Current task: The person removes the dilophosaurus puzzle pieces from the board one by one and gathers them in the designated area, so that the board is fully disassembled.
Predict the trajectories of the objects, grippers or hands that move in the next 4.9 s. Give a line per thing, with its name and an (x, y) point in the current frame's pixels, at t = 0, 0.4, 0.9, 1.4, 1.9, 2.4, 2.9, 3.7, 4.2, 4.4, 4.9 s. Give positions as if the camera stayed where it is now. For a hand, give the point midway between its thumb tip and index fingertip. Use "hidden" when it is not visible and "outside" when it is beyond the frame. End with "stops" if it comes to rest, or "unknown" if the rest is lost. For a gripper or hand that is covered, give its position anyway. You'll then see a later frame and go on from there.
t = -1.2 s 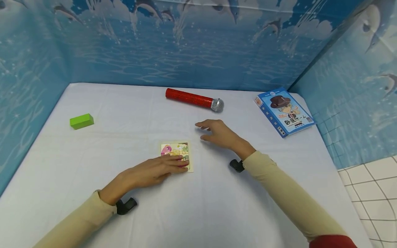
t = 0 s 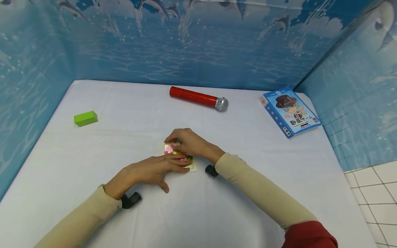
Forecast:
puzzle piece with pink dinosaur head: (169, 148) (169, 148) (176, 141) (214, 143) stops
right hand: (176, 146) (174, 145) (182, 137) (219, 137) (220, 137) (216, 136) (189, 143) (184, 146) (182, 145) (183, 144) (180, 149)

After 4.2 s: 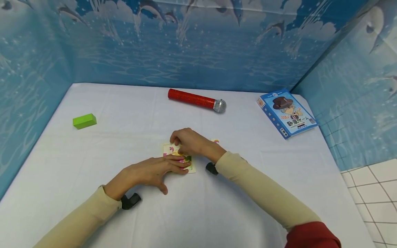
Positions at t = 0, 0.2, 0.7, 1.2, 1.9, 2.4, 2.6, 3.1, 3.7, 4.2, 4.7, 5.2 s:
cream puzzle piece with pink mark: (174, 149) (174, 149) (174, 149) (175, 149) (179, 146) (221, 143) (227, 143) stops
green and cream corner puzzle piece: (186, 148) (186, 148) (186, 148) (186, 148) (186, 148) (186, 148) (186, 148) (186, 148) (186, 148) (186, 147) (185, 146) (199, 142)
right hand: (182, 147) (182, 147) (179, 151) (178, 147) (189, 143) (227, 139) (235, 139) (234, 138) (198, 143) (191, 148) (191, 146) (204, 138)

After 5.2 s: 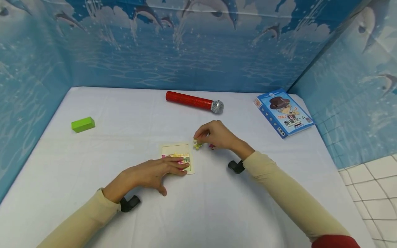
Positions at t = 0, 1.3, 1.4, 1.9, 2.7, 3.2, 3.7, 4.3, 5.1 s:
green and cream corner puzzle piece: (197, 144) (241, 146) stops
pink and green edge puzzle piece: hidden hidden hidden (167, 161) (167, 160) (167, 161) (194, 157) (214, 158) hidden
left hand: (183, 185) (184, 184) (181, 180) (171, 162) stops
right hand: (203, 140) (236, 136) (229, 137) (187, 152) (175, 160) (173, 159) (201, 153) (222, 155) (196, 154)

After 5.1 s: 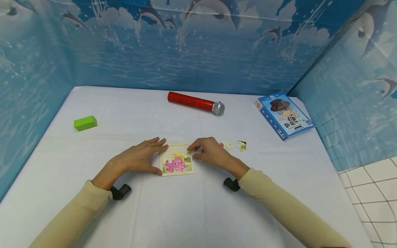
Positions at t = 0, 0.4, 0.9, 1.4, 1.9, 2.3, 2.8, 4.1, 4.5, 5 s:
pink and yellow puzzle piece: (177, 159) (177, 159) (177, 160) (177, 159) (176, 159) (199, 154) (225, 158) hidden hidden (229, 159)
right hand: (196, 153) (184, 156) (184, 156) (184, 157) (184, 154) (206, 149) (233, 151) (218, 150) (201, 153) (193, 156)

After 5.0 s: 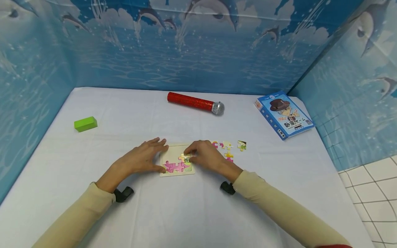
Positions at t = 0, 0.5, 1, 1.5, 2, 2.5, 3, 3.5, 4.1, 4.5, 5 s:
yellow and green edge puzzle piece: (185, 158) (184, 159) (184, 160) (185, 160) (185, 160) (200, 155) (227, 157) (243, 160) stops
right hand: (193, 156) (193, 154) (189, 160) (189, 159) (189, 159) (204, 156) (234, 153) (252, 157) (250, 158) (213, 158) (177, 163)

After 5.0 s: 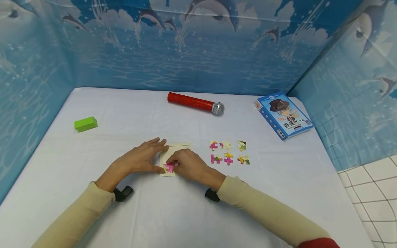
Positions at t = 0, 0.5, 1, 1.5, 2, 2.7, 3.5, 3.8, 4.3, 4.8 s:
pink and green corner puzzle piece: (169, 168) (168, 168) (167, 169) (174, 168) (214, 176) (216, 175) hidden hidden hidden hidden
puzzle piece with pink dinosaur legs: (178, 168) (178, 168) (178, 168) (178, 168) (178, 168) (178, 168) (177, 167) (177, 167) (177, 168) (192, 166)
right hand: (177, 164) (178, 165) (174, 166) (181, 165) (221, 173) (224, 175) (184, 166) (185, 165) (183, 168) (201, 167)

